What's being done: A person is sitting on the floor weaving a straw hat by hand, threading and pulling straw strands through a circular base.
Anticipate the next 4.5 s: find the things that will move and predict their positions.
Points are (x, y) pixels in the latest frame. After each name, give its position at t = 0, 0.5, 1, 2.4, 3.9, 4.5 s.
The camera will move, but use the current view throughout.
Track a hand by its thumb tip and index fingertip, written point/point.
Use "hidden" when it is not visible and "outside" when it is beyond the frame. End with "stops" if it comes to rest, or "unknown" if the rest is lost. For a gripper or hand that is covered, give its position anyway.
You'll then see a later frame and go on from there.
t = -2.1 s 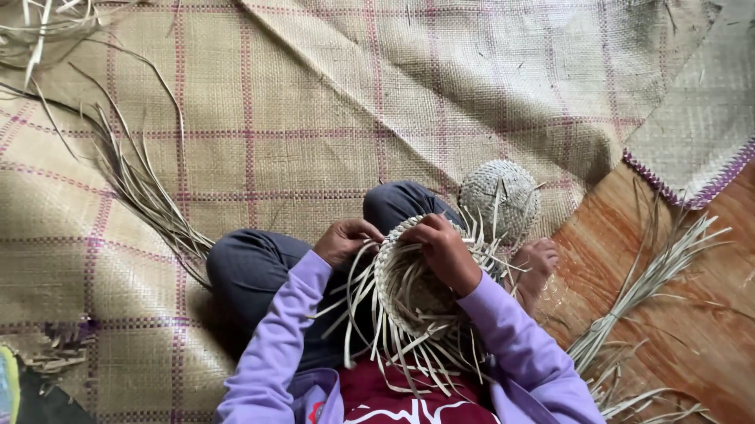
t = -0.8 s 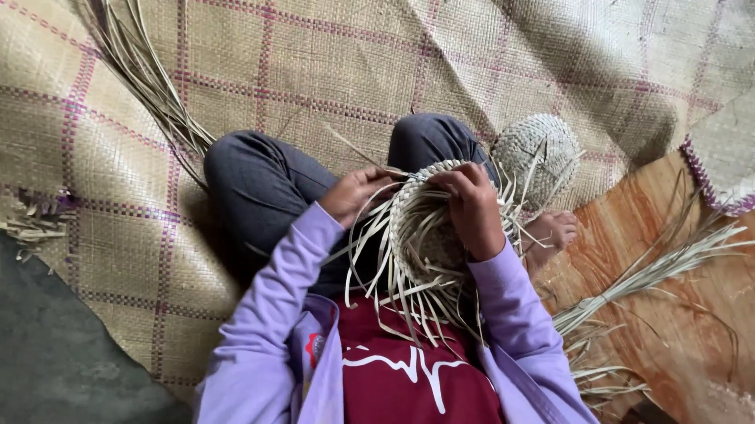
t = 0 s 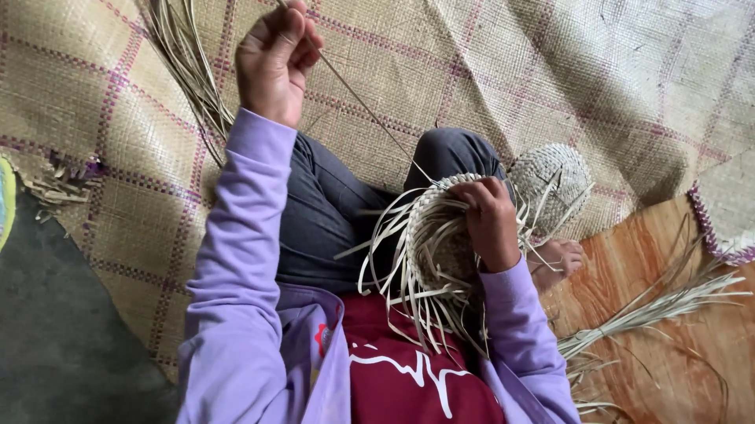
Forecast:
left hand: (300, 25)/(302, 17) (432, 185)/(429, 184) (430, 194)/(427, 188) (430, 193)/(422, 180) (437, 201)/(439, 183) (423, 182)/(417, 184)

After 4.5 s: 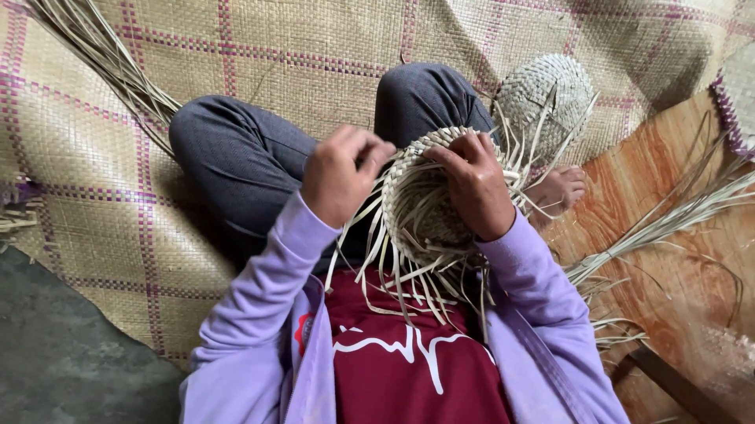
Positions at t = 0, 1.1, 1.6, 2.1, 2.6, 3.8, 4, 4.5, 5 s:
left hand: (388, 144)/(381, 147) (417, 158)/(404, 151) (410, 158)/(401, 150) (403, 163)/(399, 156) (403, 161)/(397, 155) (403, 173)/(397, 166) (404, 172)/(394, 166) (406, 173)/(401, 157) (384, 167)/(388, 160)
right hand: (447, 153)/(429, 150) (448, 165)/(425, 158) (540, 184)/(513, 176) (565, 221)/(552, 204) (599, 237)/(594, 224) (435, 172)/(444, 164) (437, 177)/(448, 167) (455, 189)/(467, 177) (442, 179)/(454, 167)

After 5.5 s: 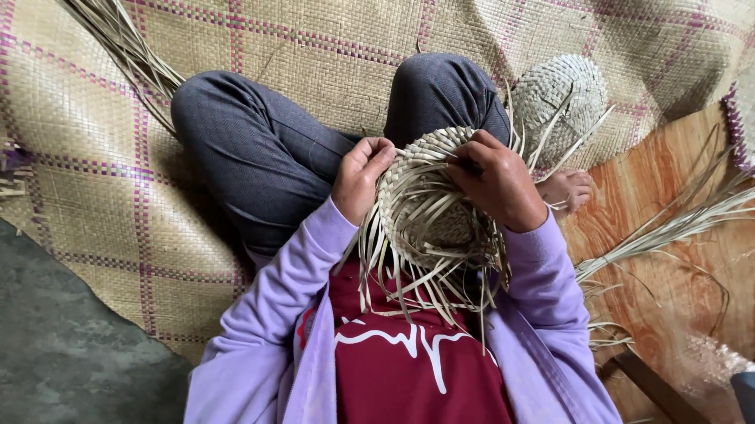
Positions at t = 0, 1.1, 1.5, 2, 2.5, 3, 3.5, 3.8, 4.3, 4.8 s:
left hand: (392, 150)/(396, 150) (387, 157)/(397, 146) (393, 162)/(396, 154) (400, 161)/(406, 153) (417, 168)/(411, 160) (415, 167)/(411, 161) (410, 165)/(412, 158) (414, 169)/(412, 158) (415, 169)/(411, 158) (415, 161)/(415, 159)
right hand: (448, 169)/(454, 157) (441, 165)/(447, 156) (449, 172)/(459, 163) (461, 182)/(471, 168) (462, 180)/(470, 170) (466, 182)/(472, 173) (466, 181)/(472, 172) (467, 182)/(473, 173) (474, 186)/(480, 175) (474, 186)/(482, 176)

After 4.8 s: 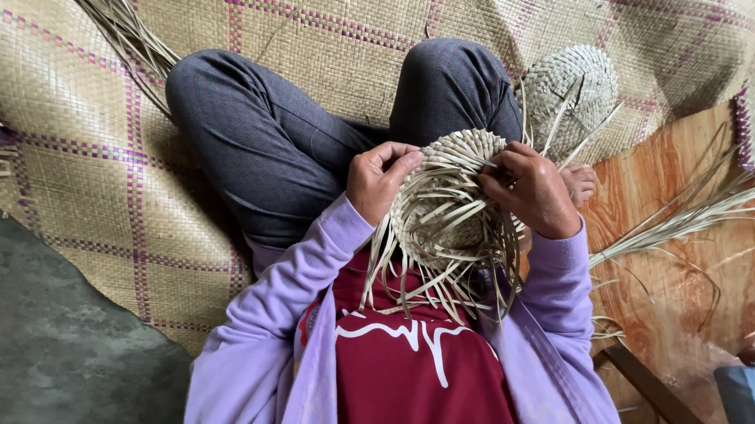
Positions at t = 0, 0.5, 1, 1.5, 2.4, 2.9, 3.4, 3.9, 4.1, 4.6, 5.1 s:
partly woven straw hat with loose strands: (454, 199) (455, 198) (457, 196) (475, 185) (469, 182) stops
left hand: (422, 154)/(421, 152) (416, 155)/(419, 154) (429, 156)/(424, 156) (414, 129)/(425, 134) (426, 155)/(432, 128) (423, 150)/(429, 129) (421, 143)/(431, 128) (422, 143)/(432, 129) (422, 143)/(432, 131) (419, 151)/(432, 135) (422, 152)/(432, 134)
right hand: (481, 181)/(490, 171) (482, 181)/(490, 170) (483, 178)/(492, 166) (556, 174)/(549, 165) (481, 152)/(470, 153) (485, 145)/(472, 152) (465, 161)/(455, 160) (479, 144)/(465, 147) (472, 139)/(463, 146) (460, 140)/(459, 144) (468, 143)/(473, 141)

